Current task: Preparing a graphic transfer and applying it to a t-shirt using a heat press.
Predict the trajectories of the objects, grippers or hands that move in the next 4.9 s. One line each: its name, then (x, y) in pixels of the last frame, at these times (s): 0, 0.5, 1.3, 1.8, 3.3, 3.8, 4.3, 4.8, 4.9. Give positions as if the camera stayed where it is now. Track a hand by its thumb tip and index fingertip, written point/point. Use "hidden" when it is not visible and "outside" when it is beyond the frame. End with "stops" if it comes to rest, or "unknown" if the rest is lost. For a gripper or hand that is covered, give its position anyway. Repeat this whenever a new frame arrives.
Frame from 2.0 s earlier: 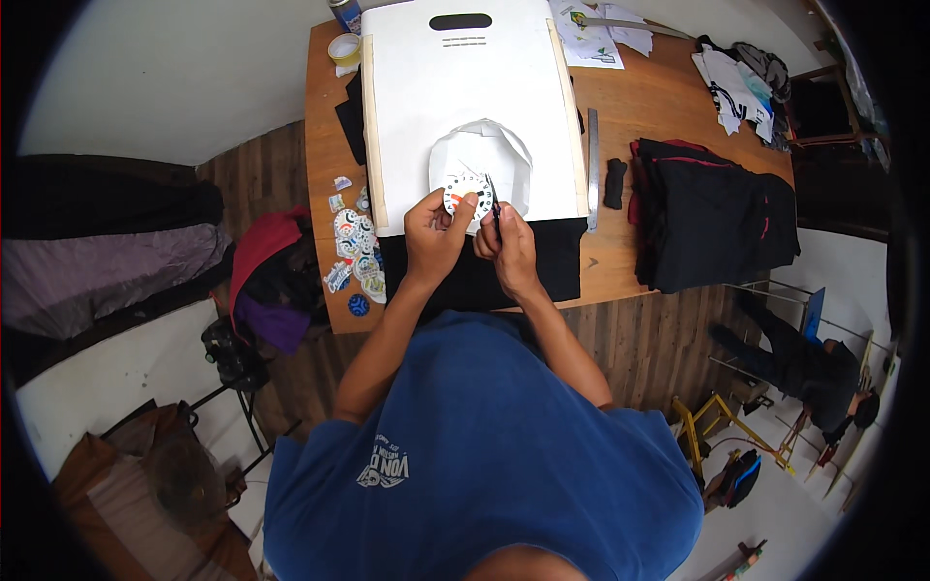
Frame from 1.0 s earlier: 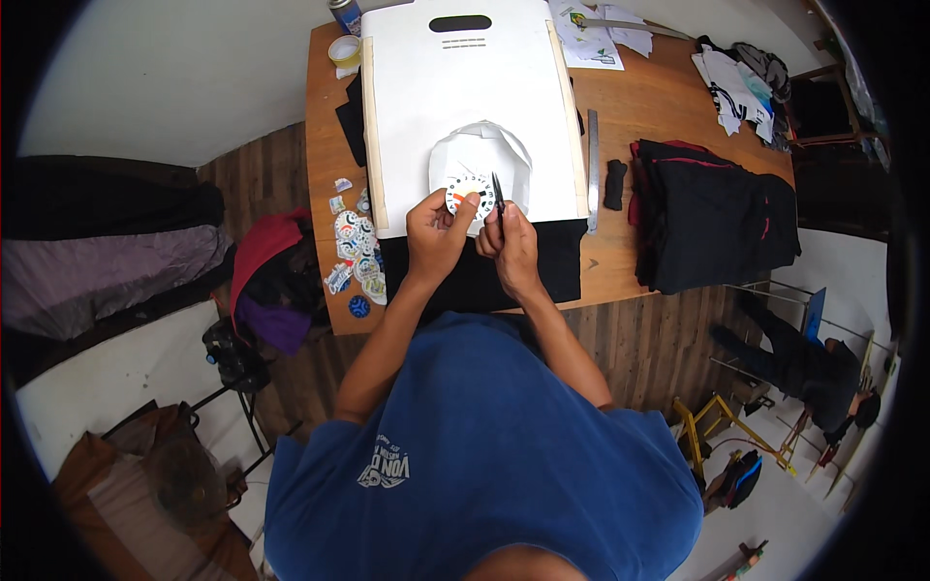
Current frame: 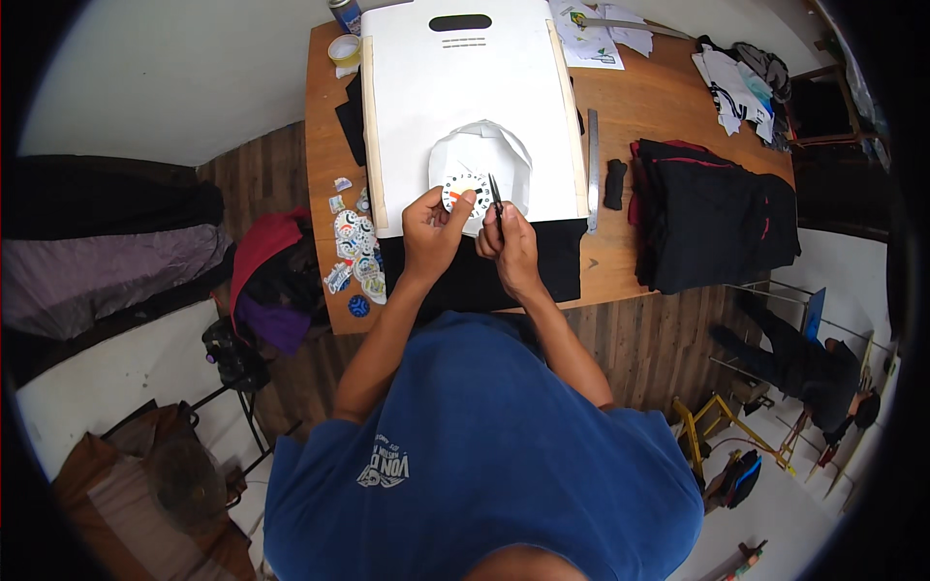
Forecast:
small dark thread snips: (496, 198) (494, 198) (494, 199) (508, 189) (514, 196) (504, 204) (489, 200) stops
right hand: (505, 201)/(482, 220) (502, 200)/(479, 220) (503, 202)/(479, 221) (498, 198)/(485, 206) (490, 190)/(484, 195) (475, 201)/(477, 206) (498, 201)/(472, 219) stops

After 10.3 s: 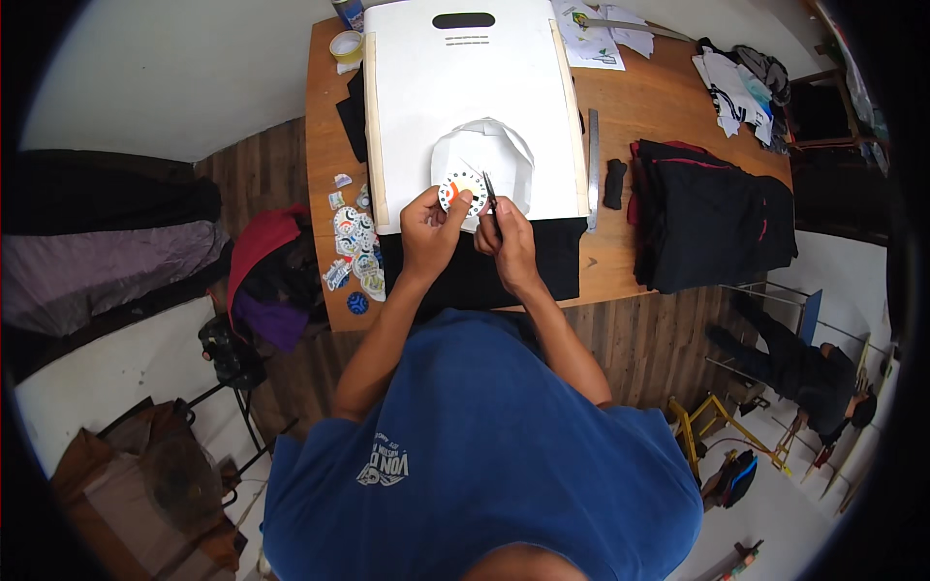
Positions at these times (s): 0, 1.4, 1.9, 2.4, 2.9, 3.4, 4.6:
small dark thread snips: (491, 198) (498, 195) (505, 192) (508, 187) (497, 194) (489, 198) (490, 198)
right hand: (498, 198)/(475, 210) (503, 197)/(481, 211) (484, 196)/(484, 200) (491, 193)/(486, 195) (490, 197)/(478, 210) (496, 199)/(475, 219) (496, 198)/(475, 218)

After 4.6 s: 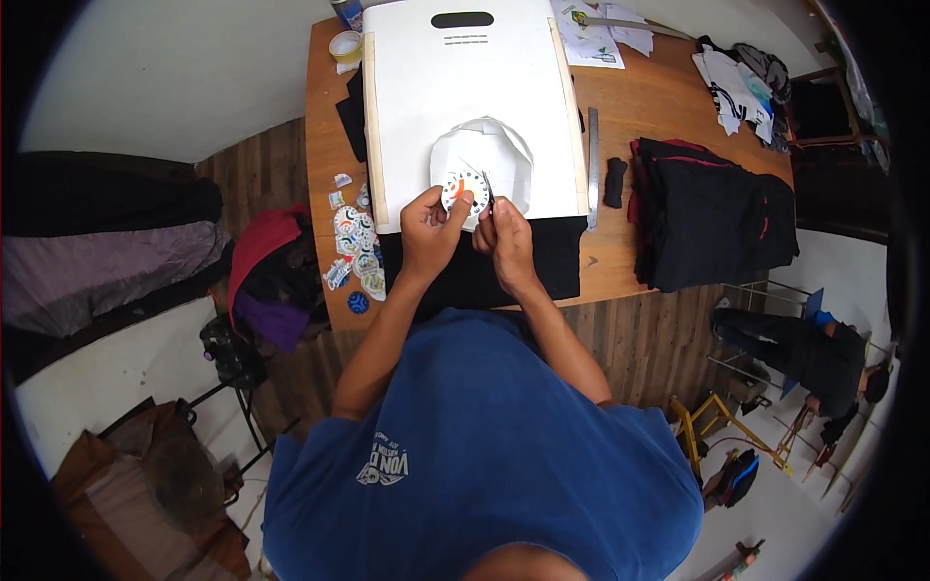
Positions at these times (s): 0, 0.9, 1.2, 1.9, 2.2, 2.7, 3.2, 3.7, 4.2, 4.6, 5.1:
round white logo patch: (465, 192) (464, 192) (466, 192) (466, 192) (466, 193) (470, 191) (472, 188) (470, 185) (464, 185) (456, 189) (444, 188)
small dark thread snips: (491, 198) (493, 193) (492, 195) (492, 195) (492, 195) (497, 194) (500, 187) (496, 189) (497, 187) (507, 180) (487, 181)
left hand: (463, 192)/(458, 204) (460, 183)/(459, 199) (460, 184)/(461, 198) (460, 193)/(463, 195) (460, 195)/(462, 198) (468, 190)/(465, 204) (471, 186)/(468, 202) (466, 181)/(466, 197) (458, 181)/(457, 199) (452, 184)/(453, 200) (440, 186)/(444, 182)

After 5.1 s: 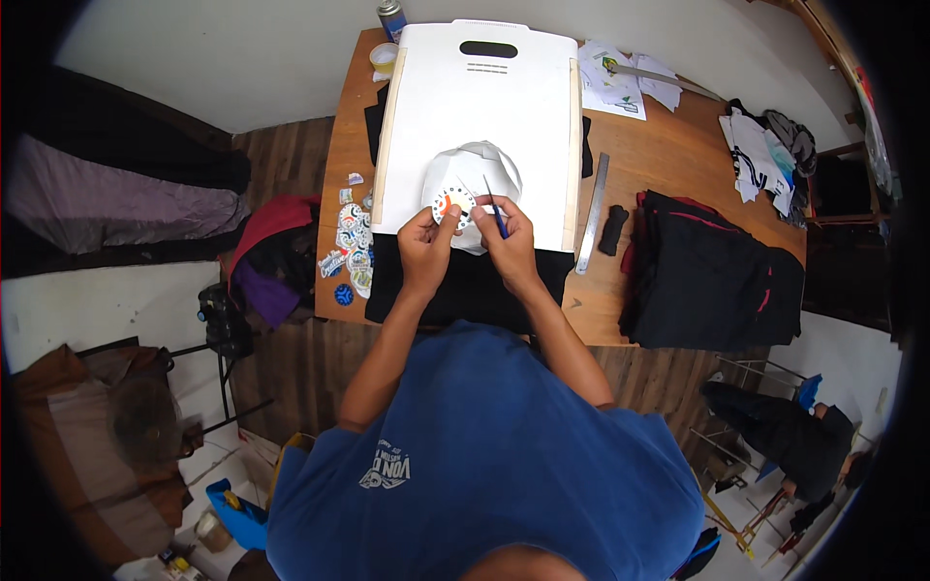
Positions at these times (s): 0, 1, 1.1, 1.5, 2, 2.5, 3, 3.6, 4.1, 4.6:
round white logo patch: (453, 209) (459, 216) (459, 216) (467, 218) stops
left hand: (449, 207)/(455, 204) (454, 208)/(455, 216) (455, 210)/(456, 218) (463, 218)/(464, 222) stops
right hand: (472, 206)/(468, 201) (498, 216)/(474, 227) (498, 217)/(474, 229) (499, 219)/(479, 237) (499, 218)/(480, 235) (498, 218)/(482, 237) (499, 217)/(484, 236) stops

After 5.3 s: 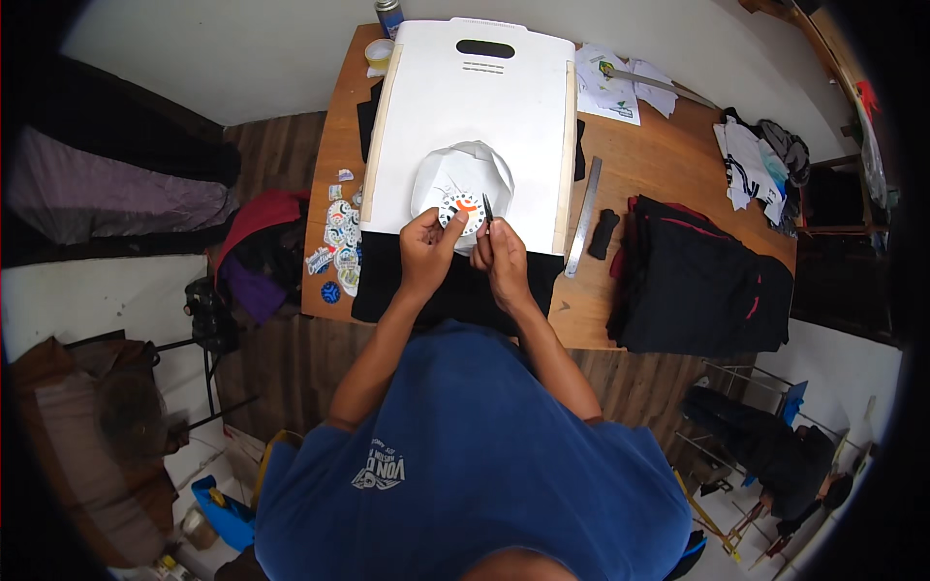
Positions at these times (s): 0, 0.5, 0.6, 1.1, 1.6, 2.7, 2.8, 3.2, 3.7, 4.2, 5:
left hand: (458, 211)/(456, 224) (455, 215)/(457, 219) (456, 215)/(459, 218) (463, 215)/(464, 221) (462, 216)/(462, 223) (458, 214)/(441, 235) (458, 215)/(441, 236) (457, 216)/(443, 235) (450, 218)/(449, 225) (453, 213)/(446, 231) (451, 215)/(453, 222)
right hand: (493, 214)/(475, 232) (493, 215)/(476, 227) (484, 219)/(472, 224) (483, 214)/(478, 210) (475, 222)/(476, 223) (495, 217)/(470, 235) stops

